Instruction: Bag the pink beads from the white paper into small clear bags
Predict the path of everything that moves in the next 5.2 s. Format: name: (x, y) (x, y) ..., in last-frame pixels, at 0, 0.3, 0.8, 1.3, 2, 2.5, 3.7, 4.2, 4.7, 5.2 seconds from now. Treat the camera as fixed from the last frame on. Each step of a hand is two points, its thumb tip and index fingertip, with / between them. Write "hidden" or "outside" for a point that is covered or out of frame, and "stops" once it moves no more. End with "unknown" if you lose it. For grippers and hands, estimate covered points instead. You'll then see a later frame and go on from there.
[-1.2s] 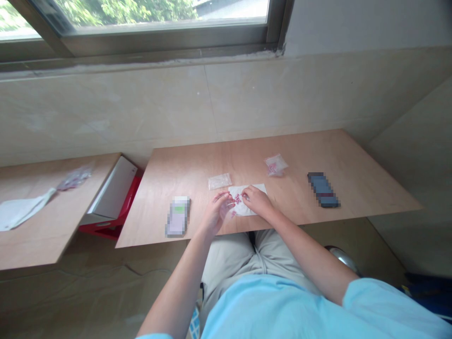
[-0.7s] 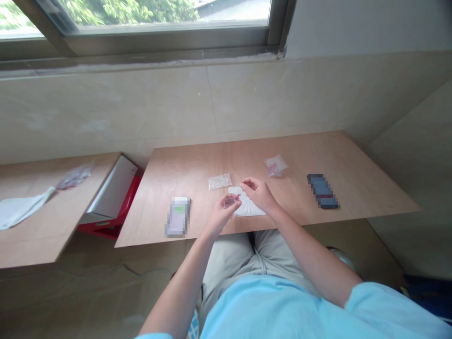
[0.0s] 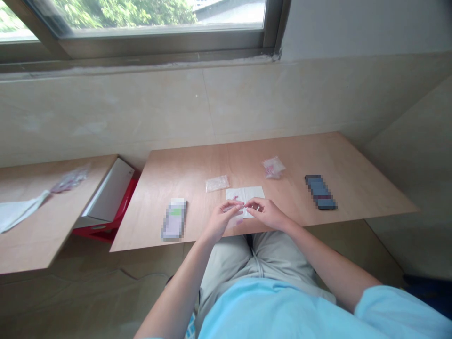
small clear zip bag: (238, 216) (243, 218) (244, 210) (244, 211) (244, 216) (245, 216) (242, 213) (241, 214) (271, 166) (271, 165)
left hand: (240, 207)/(241, 208) (246, 210)/(245, 209) (241, 206)/(240, 207) (241, 206)/(241, 207) (245, 211)/(245, 213) (245, 211)/(245, 212) (237, 203)/(237, 207) (236, 204)/(236, 206) (231, 202)/(232, 202) (199, 199)/(193, 195)
right hand: (248, 209)/(246, 208) (248, 211)/(247, 211) (251, 205)/(251, 205) (250, 206)/(250, 207) (249, 212)/(247, 213) (248, 210)/(248, 213) (246, 212)/(256, 221) (248, 207)/(247, 211) (275, 158)/(273, 158) (280, 161)/(280, 157)

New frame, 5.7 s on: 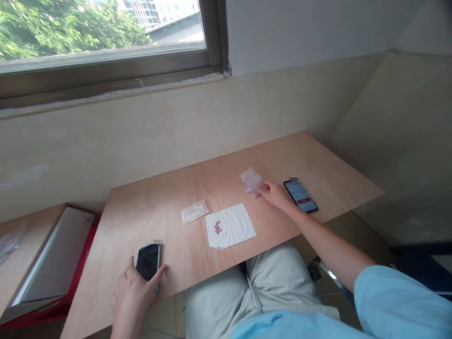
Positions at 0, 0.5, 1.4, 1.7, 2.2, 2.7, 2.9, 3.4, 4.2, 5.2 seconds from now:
small clear zip bag: hidden hidden (200, 210) (201, 221) (226, 258) (217, 260) (204, 243) (204, 240) (196, 239) (197, 239)
left hand: (164, 262)/(130, 257) (159, 262)/(132, 258) (205, 213)/(199, 202) (212, 226)/(208, 212) (233, 264)/(234, 243) (214, 257)/(221, 247) (203, 244)/(206, 239) (205, 238)/(206, 234) (201, 230)/(202, 225) (205, 233)/(206, 227)
right hand: (261, 190)/(263, 187) (258, 173)/(257, 173) (245, 212)/(242, 211) (240, 225)/(232, 221) (238, 269)/(223, 268) (225, 268)/(211, 266) (219, 244)/(205, 242) (220, 224)/(219, 224) stops

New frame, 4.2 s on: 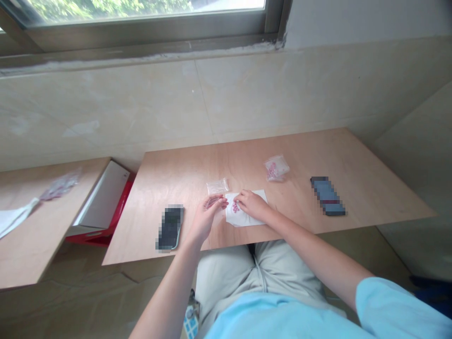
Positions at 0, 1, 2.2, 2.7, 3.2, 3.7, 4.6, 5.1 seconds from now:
small clear zip bag: (218, 208) (218, 208) (219, 209) (220, 209) (223, 211) (221, 211) (206, 211) (203, 209)
left hand: (223, 201)/(224, 197) (227, 204)/(227, 199) (227, 204)/(227, 199) (227, 204)/(227, 199) (233, 207)/(233, 201) (232, 208)/(232, 201) (214, 204)/(214, 200) (210, 200)/(212, 196)
right hand: (239, 203)/(235, 204) (240, 201)/(235, 200) (241, 203)/(240, 202) (238, 210)/(240, 209) (236, 190)/(234, 193) (239, 191)/(237, 193) (192, 174)/(185, 176) (190, 170)/(186, 171)

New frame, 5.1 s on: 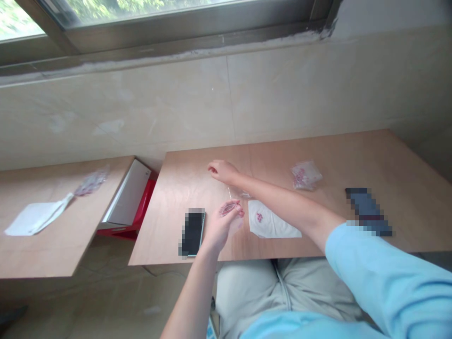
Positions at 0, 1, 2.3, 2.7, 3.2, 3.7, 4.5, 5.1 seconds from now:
small clear zip bag: (232, 217) (253, 224) (250, 221) (249, 220) (252, 223) (250, 221) (256, 225) (277, 238)
left hand: (240, 208)/(240, 203) (264, 219)/(262, 210) (260, 216)/(260, 208) (258, 214)/(258, 207) (266, 221)/(265, 211) (261, 217)/(260, 207) (268, 222)/(265, 211) (285, 234)/(281, 232)
right hand: (213, 172)/(209, 173) (274, 208)/(270, 207) (268, 206)/(264, 207) (263, 215)/(262, 214) (260, 210)/(256, 209) (264, 220)/(265, 220) (266, 208)/(262, 209) (287, 232)/(283, 230)

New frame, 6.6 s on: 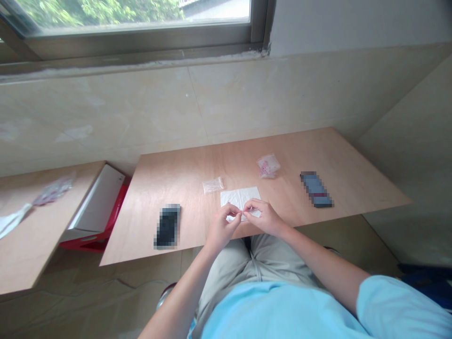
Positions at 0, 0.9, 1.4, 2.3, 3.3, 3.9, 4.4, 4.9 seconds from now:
left hand: (241, 214)/(241, 216) (241, 213)/(241, 215) (240, 212)/(239, 213) (238, 211)/(236, 214) (231, 204)/(232, 207) (232, 208)/(233, 208) stops
right hand: (246, 213)/(245, 215) (246, 212)/(246, 214) (247, 209)/(247, 212) (245, 209)/(247, 211) (245, 206)/(244, 204) (238, 214)/(239, 216) stops

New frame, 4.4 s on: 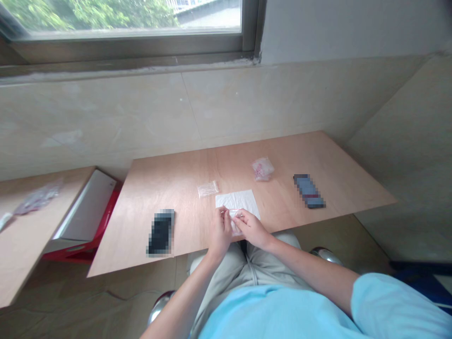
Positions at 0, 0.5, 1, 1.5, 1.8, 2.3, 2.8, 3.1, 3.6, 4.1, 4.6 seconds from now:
small clear zip bag: (235, 222) (235, 224) (235, 223) (235, 222) (236, 221) (238, 225) (234, 219) (236, 219) (260, 165) stops
left hand: (229, 213)/(230, 212) (230, 213)/(230, 212) (229, 213)/(230, 212) (227, 211)/(228, 211) (227, 210)/(229, 210) (232, 212)/(233, 213) (224, 207)/(225, 209) (226, 207)/(226, 210) (222, 204)/(217, 200) (218, 203)/(219, 204) (218, 192)/(216, 180)
right hand: (233, 219)/(232, 219) (233, 219)/(232, 219) (233, 219)/(232, 220) (234, 218)/(232, 218) (234, 216)/(233, 221) (237, 212)/(234, 216) (237, 209)/(233, 211) (239, 205)/(238, 209) (263, 160)/(263, 160) (275, 161)/(275, 159) (256, 194)/(255, 194)

